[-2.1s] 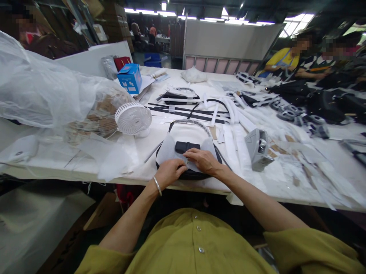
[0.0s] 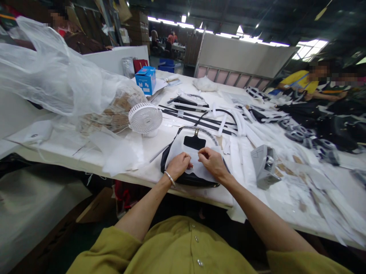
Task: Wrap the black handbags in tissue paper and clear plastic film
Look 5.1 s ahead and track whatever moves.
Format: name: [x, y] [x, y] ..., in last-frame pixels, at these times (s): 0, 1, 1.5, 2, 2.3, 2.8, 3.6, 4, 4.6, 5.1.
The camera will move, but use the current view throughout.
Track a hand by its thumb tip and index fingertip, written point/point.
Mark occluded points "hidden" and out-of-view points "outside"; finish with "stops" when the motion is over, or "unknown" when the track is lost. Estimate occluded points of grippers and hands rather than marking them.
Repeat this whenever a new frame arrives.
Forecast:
translucent tissue sheet: [194, 157] [200, 157] [197, 162] [198, 161] [198, 168] stops
left hand: [189, 159]/[192, 161] [198, 148]/[199, 152] [192, 150]/[191, 153] [189, 147]/[192, 150] [189, 147]/[192, 151] [196, 155]/[192, 155] [198, 155]/[189, 156] [198, 156]/[190, 152] [200, 159]/[196, 155] [194, 159]/[195, 156]
right hand: [201, 155]/[199, 155] [193, 148]/[195, 153] [193, 134]/[196, 131] [196, 144]/[194, 140] [196, 152]/[190, 151] [196, 153]/[193, 153] [192, 156]/[192, 158] [194, 152]/[194, 153] [199, 158]/[198, 163] [197, 164]/[195, 168]

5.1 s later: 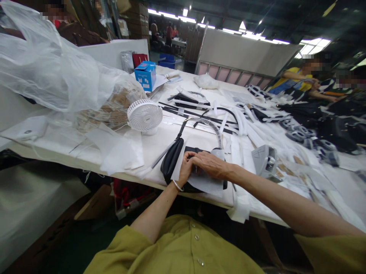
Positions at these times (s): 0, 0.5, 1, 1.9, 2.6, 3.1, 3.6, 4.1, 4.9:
left hand: [195, 159]/[195, 156] [195, 160]/[195, 156] [195, 158]/[194, 155] [195, 157]/[195, 154] [194, 158]/[194, 153] [191, 160]/[190, 149] [189, 189]/[195, 176] [190, 185]/[195, 176] [186, 189]/[194, 176]
right hand: [198, 165]/[195, 169] [213, 182]/[211, 186] [228, 219]/[218, 224] [202, 216]/[199, 216] [200, 165]/[197, 164] [200, 163]/[197, 161] [196, 166]/[195, 164] [195, 172]/[191, 173] [192, 169]/[192, 168]

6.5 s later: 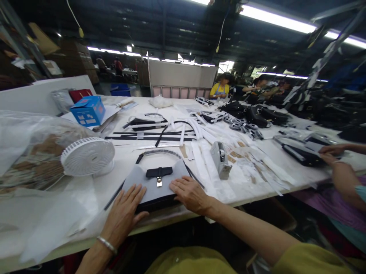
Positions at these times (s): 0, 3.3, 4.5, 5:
black handbag: [159, 183] [162, 187] [155, 190] [155, 190]
white foam pad: hidden [235, 170] [156, 180] [155, 180]
left hand: [144, 207]/[146, 190] [158, 201]/[163, 189] [145, 175]/[145, 174] [141, 176]/[143, 176]
right hand: [174, 199]/[169, 188] [234, 188]/[234, 179] [169, 184]/[166, 177] [168, 183]/[163, 173]

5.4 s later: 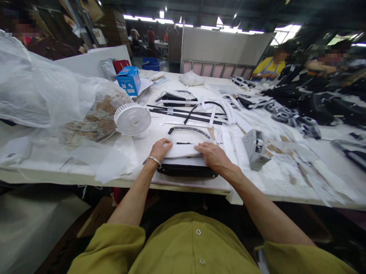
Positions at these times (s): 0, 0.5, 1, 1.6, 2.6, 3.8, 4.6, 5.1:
white foam pad: [184, 151] [186, 151] [190, 141] [186, 143] [195, 145] [195, 145] [189, 142] [193, 156]
left hand: [171, 144]/[172, 145] [171, 142]/[171, 142] [177, 147]/[177, 148] [175, 147]/[176, 143] [178, 148]/[177, 150] [177, 150]/[176, 153] [173, 144]/[172, 138] [186, 154]/[190, 149]
right hand: [203, 152]/[194, 148] [202, 153]/[197, 151] [205, 130]/[202, 122] [193, 136]/[194, 137] [272, 136]/[266, 121] outside [195, 135]/[191, 134] [194, 149]/[192, 152]

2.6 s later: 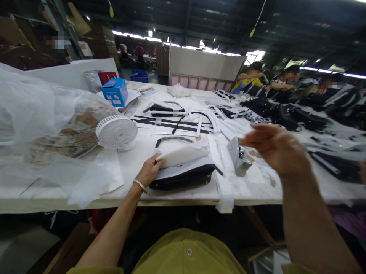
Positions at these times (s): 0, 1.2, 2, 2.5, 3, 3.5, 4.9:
white foam pad: [183, 155] [184, 155] [177, 153] [181, 167] [180, 167] [179, 166] [181, 173]
left hand: [166, 160]/[165, 162] [165, 161]/[165, 164] [161, 155]/[160, 149] [175, 166]/[178, 160] [176, 166]/[176, 160] [180, 173]/[177, 159] [183, 187]/[178, 171]
right hand: [248, 144]/[243, 131] [353, 109]/[332, 115] [183, 145]/[179, 145] [183, 160]/[181, 162] [187, 166]/[182, 165] [185, 170]/[180, 161] [186, 190]/[181, 173]

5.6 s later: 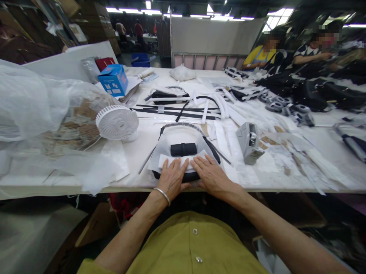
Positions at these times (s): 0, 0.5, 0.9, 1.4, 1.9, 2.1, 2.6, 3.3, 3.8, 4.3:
white foam pad: [184, 162] [185, 163] [185, 161] [185, 161] [184, 161] [184, 161] [187, 155] [179, 159] stops
long white wrapping strip: [205, 111] [205, 111] [205, 111] [205, 111] [205, 111] [205, 111] [205, 111] [205, 111] [204, 106] [225, 131]
left hand: [188, 183]/[188, 160] [186, 183]/[190, 164] [184, 173]/[188, 159] [176, 168]/[189, 161] [177, 173]/[189, 165] [177, 174]/[189, 164] [172, 164]/[188, 156] [177, 168]/[186, 160] unknown
right hand: [198, 182]/[191, 163] [198, 174]/[191, 164] [198, 173]/[192, 161] [203, 165]/[191, 162] [202, 168]/[191, 165] [205, 169]/[192, 163] [195, 168]/[190, 154] [191, 154]/[189, 151] [202, 115]/[202, 111] [230, 122]/[220, 125]

